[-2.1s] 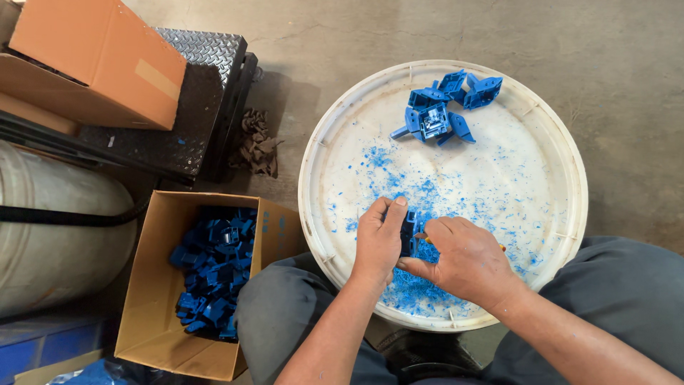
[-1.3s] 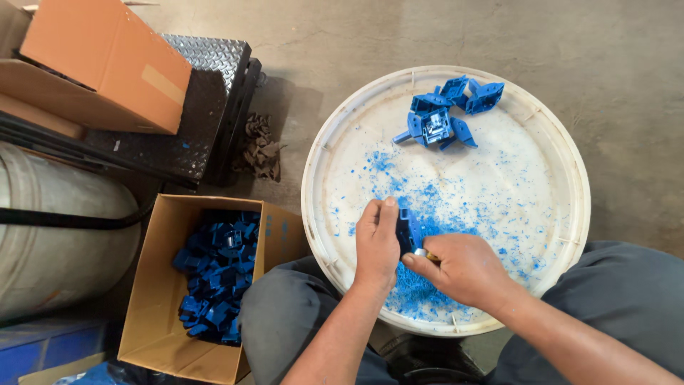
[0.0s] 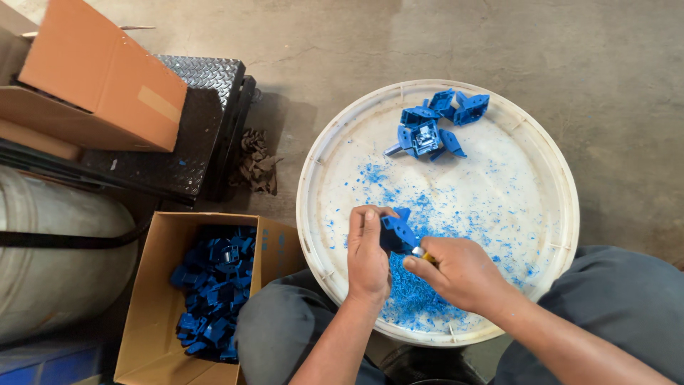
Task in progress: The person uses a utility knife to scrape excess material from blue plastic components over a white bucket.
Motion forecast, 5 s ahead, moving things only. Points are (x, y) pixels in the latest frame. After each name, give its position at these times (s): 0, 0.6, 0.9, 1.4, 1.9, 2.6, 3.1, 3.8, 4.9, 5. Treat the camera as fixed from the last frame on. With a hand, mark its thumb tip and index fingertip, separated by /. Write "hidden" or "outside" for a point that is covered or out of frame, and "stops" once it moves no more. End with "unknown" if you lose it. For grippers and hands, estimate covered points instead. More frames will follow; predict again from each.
blue plastic housing: (397, 233) (412, 253) (404, 245) (396, 239) (395, 243) (397, 242) (396, 243) (398, 242) (406, 253) (407, 252)
yellow utility knife: (427, 257) (426, 235) (424, 247) (431, 246) (427, 248) (425, 247) (425, 248) (421, 254) (451, 254) (452, 254)
left hand: (369, 212)/(381, 217) (406, 222)/(403, 237) (395, 213)/(395, 230) (388, 212)/(384, 222) (391, 213)/(386, 227) (390, 214)/(385, 229) (390, 212)/(384, 229) (403, 218)/(387, 233) (414, 226)/(396, 241) (413, 224)/(397, 239)
right hand: (409, 259)/(434, 265) (425, 234)/(433, 234) (422, 248)/(430, 248) (407, 271)/(419, 240) (403, 271)/(423, 250) (403, 269)/(423, 248) (403, 268)/(423, 250) (405, 274)/(422, 257) (409, 286)/(432, 271) (408, 286)/(434, 273)

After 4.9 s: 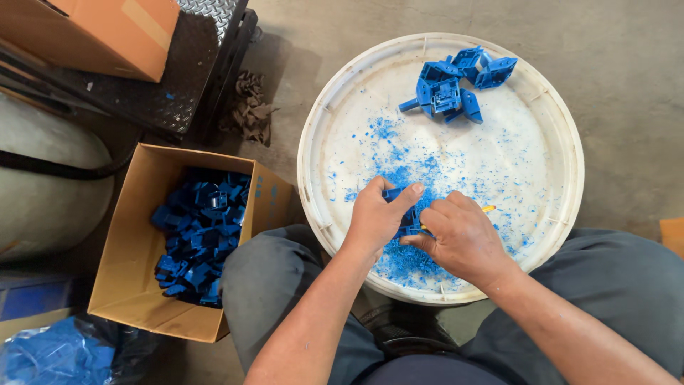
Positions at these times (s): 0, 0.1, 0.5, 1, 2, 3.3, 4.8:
blue plastic housing: (407, 214) (408, 213) (410, 209) (398, 201) (382, 193) (392, 201) (395, 199)
yellow utility knife: (454, 218) (456, 218) (436, 227) (440, 217) (432, 213) (406, 219) (410, 225)
left hand: (420, 187)/(397, 201) (419, 185)/(399, 199) (418, 180)/(410, 191) (390, 170)/(390, 186) (372, 174)/(372, 175) (382, 184)/(380, 186) (385, 181)/(380, 176)
right hand: (407, 246)/(433, 233) (406, 245)/(434, 235) (403, 245)/(433, 227) (409, 231)/(430, 216) (425, 216)/(412, 213) (412, 234)/(400, 218) (414, 237)/(408, 227)

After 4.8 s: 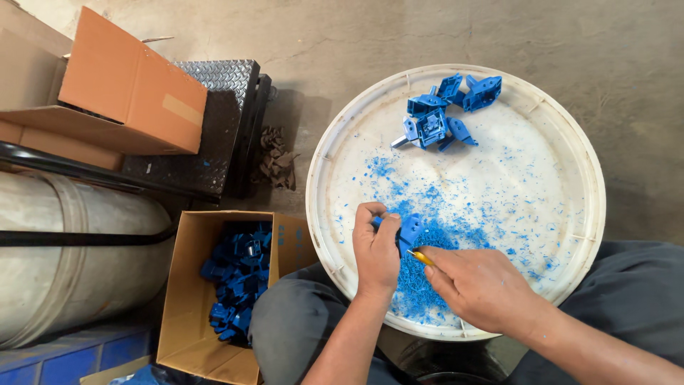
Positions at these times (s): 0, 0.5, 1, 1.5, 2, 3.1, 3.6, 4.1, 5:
blue plastic housing: (406, 232) (404, 226) (404, 235) (401, 238) (398, 234) (405, 241) (412, 253) (416, 260) (412, 254)
yellow utility knife: (422, 258) (432, 234) (423, 251) (422, 256) (450, 240) (451, 230) (436, 265) (439, 266) (433, 262)
left hand: (394, 216)/(389, 211) (394, 208)/(394, 208) (396, 219)/(392, 222) (391, 222)/(387, 224) (389, 219)/(384, 220) (427, 273)/(416, 224) (431, 292)/(426, 237) (434, 303)/(434, 251) (438, 280)/(428, 245)
right hand: (427, 271)/(423, 260) (435, 246)/(442, 255) (428, 266)/(434, 259) (427, 271)/(429, 268) (448, 256)/(453, 249) (458, 240)/(451, 227) (446, 272)/(440, 259) (449, 276)/(448, 261) (447, 271)/(443, 254)

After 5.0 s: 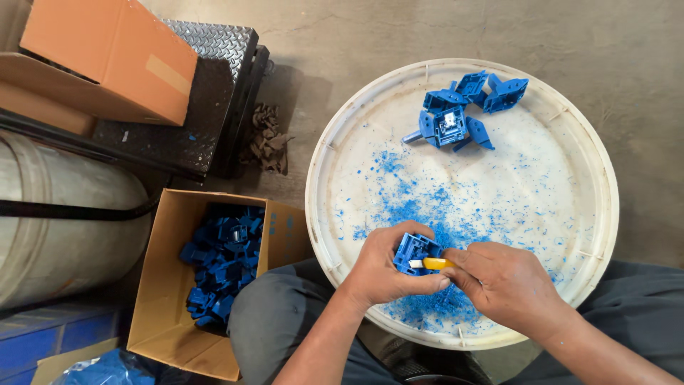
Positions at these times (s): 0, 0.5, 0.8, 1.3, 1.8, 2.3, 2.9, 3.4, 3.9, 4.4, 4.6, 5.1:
yellow utility knife: (436, 263) (437, 252) (437, 246) (448, 254) (446, 253) (446, 253) (442, 245) (449, 249) (447, 250) stops
left hand: (443, 284)/(433, 246) (452, 265)/(432, 237) (457, 260)/(429, 234) (449, 277)/(432, 233) (450, 277)/(433, 233) (450, 279)/(434, 235) (448, 263)/(429, 228) (437, 265)/(425, 229) (438, 267)/(429, 231) stops
right hand: (450, 274)/(447, 257) (453, 263)/(444, 244) (455, 258)/(446, 238) (455, 261)/(454, 249) (453, 262)/(452, 248) (452, 262)/(451, 251) (450, 255)/(446, 246) (458, 251)/(457, 248) (454, 253)/(458, 254) (454, 253)/(458, 252) (456, 254)/(458, 252) (451, 257)/(449, 248)

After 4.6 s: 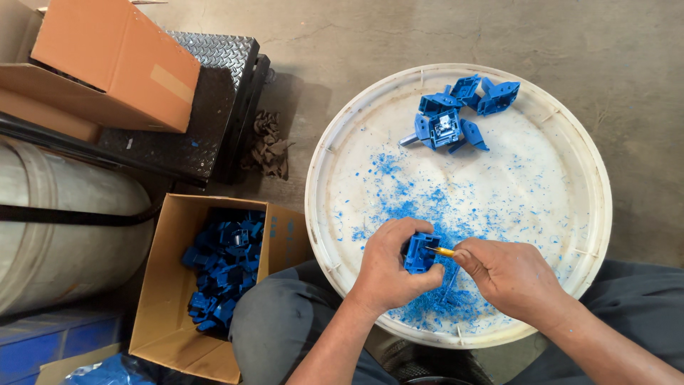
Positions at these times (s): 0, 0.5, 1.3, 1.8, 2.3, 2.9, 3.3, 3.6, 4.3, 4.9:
yellow utility knife: (447, 252) (443, 252) (440, 247) (436, 251) (434, 244) (441, 249) (440, 248) (440, 248) (439, 257) (434, 264)
left hand: (437, 268)/(430, 233) (440, 269)/(427, 235) (453, 266)/(427, 230) (456, 265)/(423, 232) (449, 257)/(423, 234) (446, 267)/(426, 234) (447, 268)/(428, 233) (447, 268)/(427, 234) (445, 274)/(429, 238) (434, 277)/(428, 242)
right hand: (455, 255)/(457, 254) (450, 258)/(448, 250) (453, 247)/(463, 266) (452, 259)/(450, 257) (445, 255)/(449, 263) (450, 259)/(443, 239) (450, 261)/(443, 237) (451, 260)/(442, 238) (444, 262)/(448, 264) (443, 272)/(439, 259)

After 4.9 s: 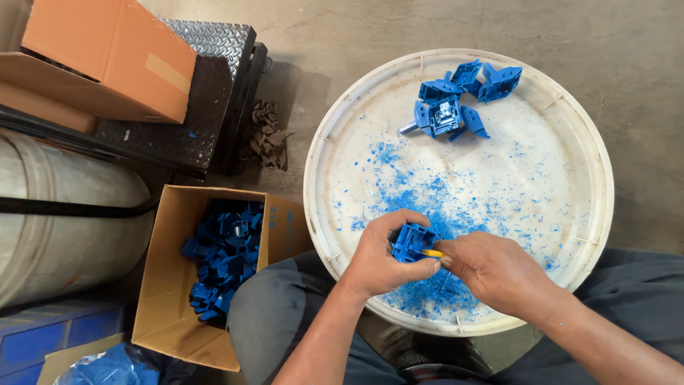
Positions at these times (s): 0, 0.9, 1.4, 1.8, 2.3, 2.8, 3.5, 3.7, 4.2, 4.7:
blue plastic housing: (413, 243) (412, 245) (412, 247) (413, 244) (411, 245) (415, 249) (413, 245) (416, 239) (428, 253) (464, 272)
yellow utility knife: (434, 253) (437, 255) (436, 256) (435, 248) (435, 254) (435, 253) (453, 242) (481, 228) (471, 238) (500, 243)
left hand: (434, 266)/(428, 231) (433, 275)/(429, 234) (435, 278)/(431, 237) (439, 270)/(429, 232) (434, 272)/(427, 232) (437, 276)/(433, 237) (439, 279)/(427, 227) (440, 267)/(426, 217) (425, 270)/(421, 231) (485, 302)/(466, 272)
right hand: (444, 261)/(440, 249) (442, 269)/(443, 248) (445, 270)/(445, 249) (446, 261)/(445, 243) (444, 263)/(437, 250) (444, 259)/(442, 251) (458, 248)/(455, 249) (467, 238)/(466, 218) (455, 258)/(454, 226) (481, 254)/(468, 250)

